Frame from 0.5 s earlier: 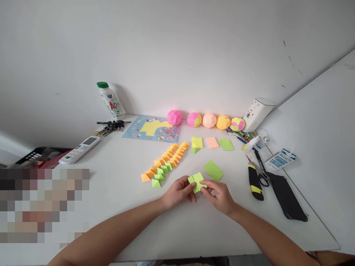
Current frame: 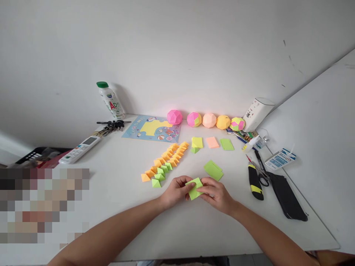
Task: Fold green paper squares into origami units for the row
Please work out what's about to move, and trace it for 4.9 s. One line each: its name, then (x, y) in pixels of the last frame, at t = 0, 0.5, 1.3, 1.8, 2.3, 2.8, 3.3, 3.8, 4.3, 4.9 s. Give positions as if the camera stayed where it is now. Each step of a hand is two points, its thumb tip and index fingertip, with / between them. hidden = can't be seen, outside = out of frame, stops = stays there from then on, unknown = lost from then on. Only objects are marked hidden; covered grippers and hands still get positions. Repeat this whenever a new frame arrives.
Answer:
left hand: (195, 182)/(195, 186) (198, 186)/(195, 191) (199, 190)/(196, 195) (197, 187)/(195, 193) (198, 187)/(195, 193) (199, 187)/(196, 191) (199, 188)/(195, 194) (199, 188)/(194, 193) (199, 192)/(195, 197) (199, 192)/(195, 198)
right hand: (201, 194)/(196, 192) (199, 191)/(197, 194) (200, 189)/(201, 191) (200, 189)/(200, 184) (201, 186)/(203, 193) (203, 182)/(203, 191) (203, 181)/(202, 191) (201, 186)/(202, 194) (199, 192)/(200, 196) (204, 194)/(206, 196)

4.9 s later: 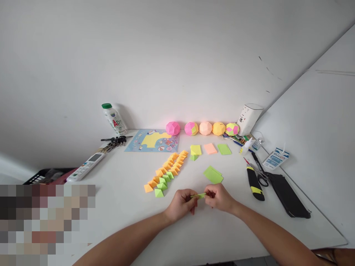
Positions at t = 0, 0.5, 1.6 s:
left hand: (200, 198)/(197, 204) (201, 199)/(199, 204) (201, 196)/(195, 195)

